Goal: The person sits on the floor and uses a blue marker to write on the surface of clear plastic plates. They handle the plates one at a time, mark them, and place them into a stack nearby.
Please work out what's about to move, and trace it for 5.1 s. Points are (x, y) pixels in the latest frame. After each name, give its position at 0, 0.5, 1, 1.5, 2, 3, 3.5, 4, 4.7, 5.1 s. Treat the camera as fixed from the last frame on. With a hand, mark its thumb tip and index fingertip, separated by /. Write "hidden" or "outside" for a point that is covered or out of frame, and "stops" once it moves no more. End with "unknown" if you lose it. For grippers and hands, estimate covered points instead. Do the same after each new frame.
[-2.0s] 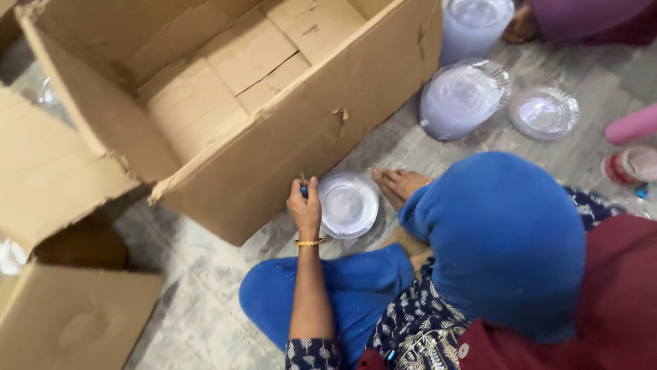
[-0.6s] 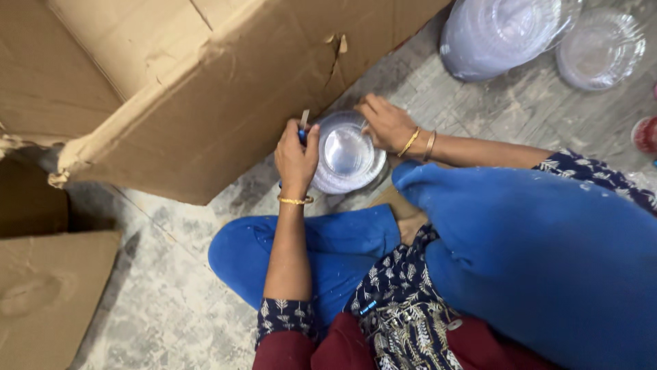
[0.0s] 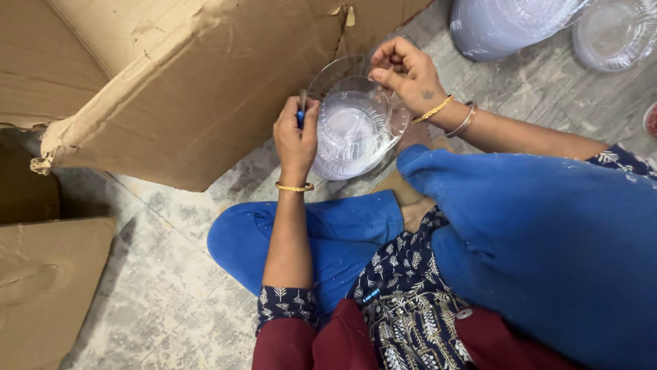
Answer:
blue-handled marker-like tool: (301, 115) (287, 122) (286, 130) (286, 130) (277, 135) (279, 129) (267, 127) stops
clear plastic plate: (355, 109) (347, 108) (339, 91) (340, 89) (329, 92) (331, 83) (509, 16) (528, 3) (513, 19) (513, 19)
left hand: (317, 95)/(313, 98) (303, 95)/(302, 98) (297, 102)/(290, 98) (295, 103)/(292, 100) (279, 111)/(277, 111) (291, 105)/(287, 107) (279, 99)/(279, 103) (280, 102)/(280, 107) stops
right hand: (352, 58)/(353, 43) (360, 73)/(355, 72) (355, 91)/(352, 62) (361, 103)/(356, 78) (365, 113)/(355, 80) (375, 85)/(361, 74) outside/(418, 3) (360, 124)/(356, 117) (390, 78)/(384, 60) (367, 102)/(364, 91)

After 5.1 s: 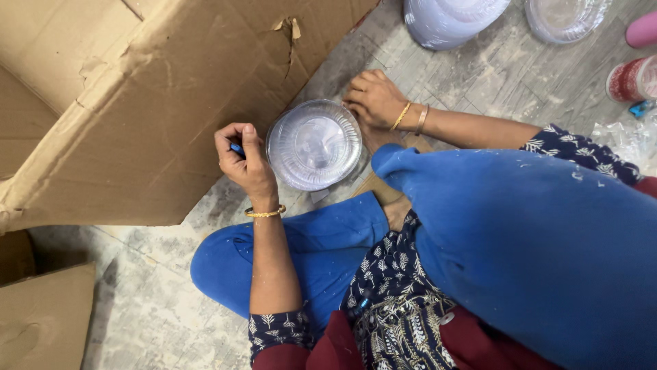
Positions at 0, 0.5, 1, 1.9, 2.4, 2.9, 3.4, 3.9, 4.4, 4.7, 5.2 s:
blue-handled marker-like tool: (237, 149) (244, 143) (259, 124) (312, 171) (270, 191) (257, 156) (262, 146) (270, 150) (248, 165) stops
clear plastic plate: (315, 143) (315, 143) (315, 143) (315, 143) (315, 143) (311, 150) (313, 144) (320, 143) (301, 120) (308, 130) (308, 128)
left hand: (247, 124)/(248, 130) (255, 123)/(256, 128) (258, 123)/(265, 123) (342, 119)/(340, 121) (291, 121)/(288, 115) (265, 133)/(264, 128) (266, 132)/(264, 126) (287, 137)/(278, 130) (255, 138)/(253, 140) (254, 140)/(252, 140) (256, 143)/(244, 133)
right hand: (333, 107)/(329, 96) (343, 106)/(335, 91) (336, 123)/(332, 110) (344, 116)/(333, 93) (336, 98)/(344, 96) (321, 151)/(326, 120) (324, 121)/(322, 100) (322, 114)/(321, 100) (337, 113)/(328, 99) stops

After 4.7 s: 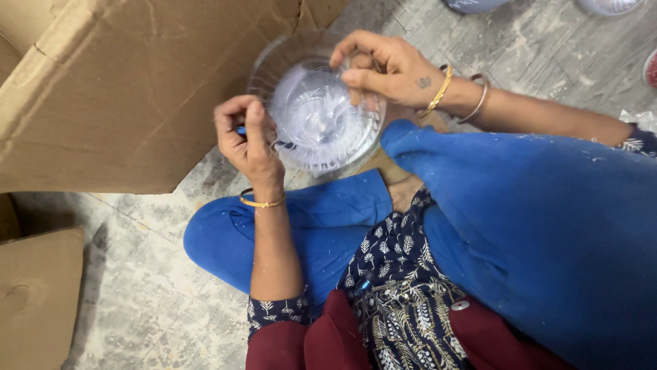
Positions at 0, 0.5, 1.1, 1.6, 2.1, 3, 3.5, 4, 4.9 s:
blue-handled marker-like tool: (246, 133) (246, 137) (241, 134) (239, 132) (246, 128) (248, 134) (259, 140) (244, 115) (274, 115)
clear plastic plate: (316, 100) (317, 98) (308, 93) (308, 100) (328, 112) (334, 111) hidden hidden hidden
left hand: (253, 105)/(251, 105) (255, 109)/(242, 96) (247, 107)/(238, 101) (243, 105)/(236, 100) (263, 102)/(257, 103) (255, 106)/(252, 113) (233, 107)/(236, 111) (255, 101)/(232, 83) (292, 100)/(285, 95)
right hand: (348, 80)/(337, 66) (349, 80)/(336, 63) (351, 100)/(330, 62) (358, 106)/(332, 70) (369, 93)/(342, 77) (353, 84)/(334, 59) (359, 69)/(342, 32) (341, 39)/outside (341, 68)/(335, 51)

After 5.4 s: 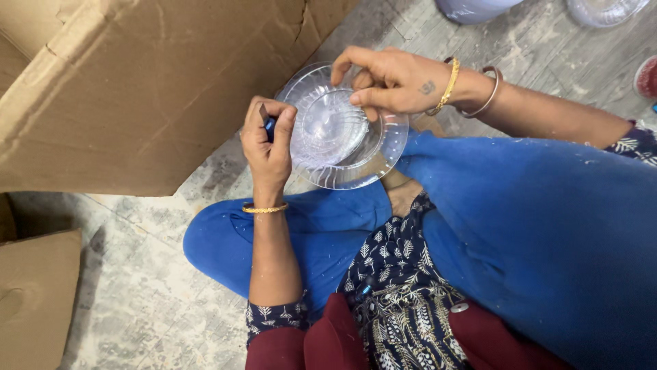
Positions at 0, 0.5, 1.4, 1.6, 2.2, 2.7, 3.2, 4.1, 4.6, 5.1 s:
blue-handled marker-like tool: (269, 125) (256, 128) (248, 124) (262, 123) (252, 126) (264, 131) (293, 109) (319, 137) (318, 138) (314, 131)
clear plastic plate: (342, 126) (324, 116) (315, 100) (333, 119) (324, 109) (340, 112) (388, 115) (386, 131) stops
left hand: (286, 110)/(286, 116) (273, 108)/(271, 113) (260, 108)/(262, 111) (274, 108)/(276, 113) (267, 107)/(270, 114) (274, 109)/(280, 110) (291, 112)/(307, 107) (344, 131)/(324, 144) (342, 134)/(317, 151) (337, 128)/(321, 144)
right hand: (353, 98)/(337, 76) (364, 100)/(333, 76) (352, 104)/(336, 82) (366, 107)/(344, 85) (357, 97)/(338, 69) (362, 77)/(344, 58) (383, 69)/(358, 58) (363, 100)/(348, 93) (354, 106)/(341, 102) (355, 98)/(341, 93)

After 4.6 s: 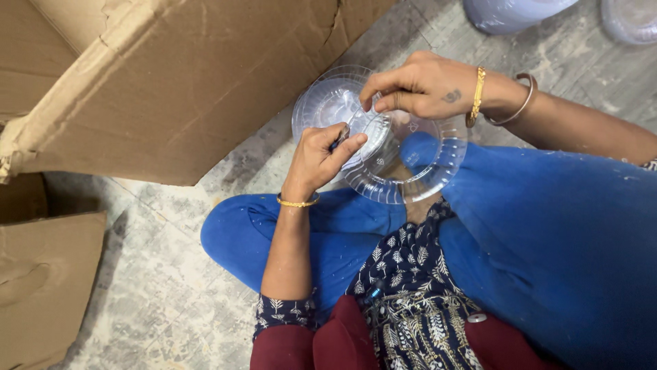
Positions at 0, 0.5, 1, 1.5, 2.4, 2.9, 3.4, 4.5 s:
blue-handled marker-like tool: (338, 140) (335, 133) (334, 132) (337, 129) (329, 126) (339, 128) (339, 135) (339, 141)
left hand: (363, 137)/(336, 152) (357, 131)/(340, 146) (360, 130)/(340, 139) (361, 123)/(342, 140) (366, 124)/(329, 132) (363, 128)/(344, 136) (359, 136)/(346, 148) (361, 142)/(340, 156)
right hand: (377, 110)/(364, 105) (379, 102)/(364, 97) (381, 99)/(366, 92) (381, 98)/(367, 90) (381, 96)/(368, 85) (384, 98)/(370, 87) (382, 99)/(370, 92) (375, 103)/(362, 100)

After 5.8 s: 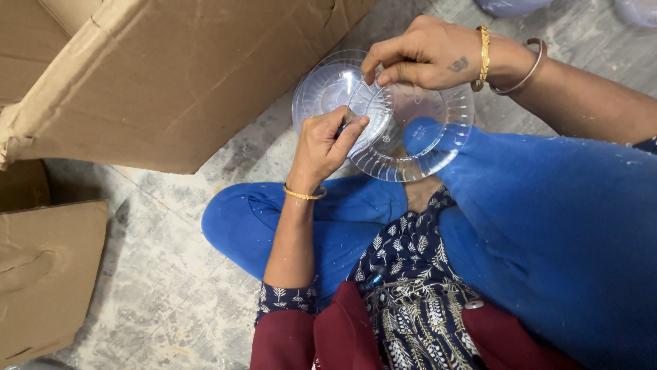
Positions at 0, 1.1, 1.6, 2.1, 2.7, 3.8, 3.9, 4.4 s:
blue-handled marker-like tool: (341, 127) (337, 125) (340, 129) (333, 120) (303, 110) (336, 119) stops
left hand: (364, 121)/(350, 132) (363, 119)/(338, 136) (366, 126)/(341, 139) (371, 125)/(335, 125) (317, 95)/(320, 100) (362, 114)/(342, 123) (361, 113)/(344, 123) (368, 123)/(340, 127)
right hand: (380, 84)/(367, 80) (381, 77)/(368, 70) (376, 84)/(362, 81) (373, 81)/(358, 74) (380, 67)/(369, 56) (384, 84)/(370, 83) stops

